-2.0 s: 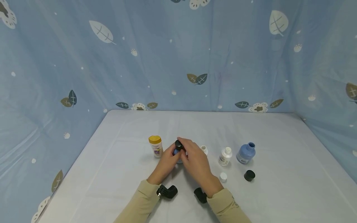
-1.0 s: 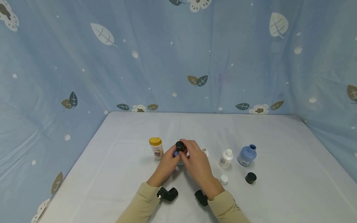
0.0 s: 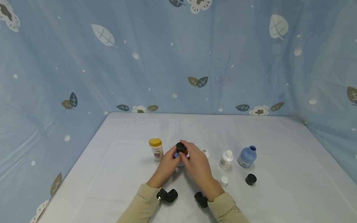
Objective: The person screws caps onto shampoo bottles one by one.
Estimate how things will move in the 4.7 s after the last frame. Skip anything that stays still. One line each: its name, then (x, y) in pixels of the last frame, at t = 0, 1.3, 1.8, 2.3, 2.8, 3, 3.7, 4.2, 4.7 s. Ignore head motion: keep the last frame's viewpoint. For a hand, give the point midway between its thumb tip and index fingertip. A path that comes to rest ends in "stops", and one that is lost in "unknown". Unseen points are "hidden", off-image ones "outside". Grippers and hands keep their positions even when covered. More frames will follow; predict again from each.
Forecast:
left hand: (183, 152) (183, 152) (183, 151) (184, 153) (185, 153) (185, 152) (185, 145) (184, 140) (193, 144)
right hand: (179, 148) (178, 148) (178, 149) (178, 148) (178, 148) (178, 148) (188, 138) (197, 135) (198, 141)

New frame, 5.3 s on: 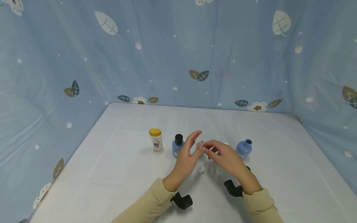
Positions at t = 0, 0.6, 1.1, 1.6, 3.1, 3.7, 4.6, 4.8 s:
white bottle cap: (201, 169) (200, 167) (200, 166) (203, 163) (205, 132) (203, 134) (201, 139) (201, 139)
left hand: (200, 140) (200, 142) (201, 146) stops
right hand: (202, 149) (197, 168) (197, 170) (198, 162) (203, 135) (200, 137) (197, 140) (197, 141)

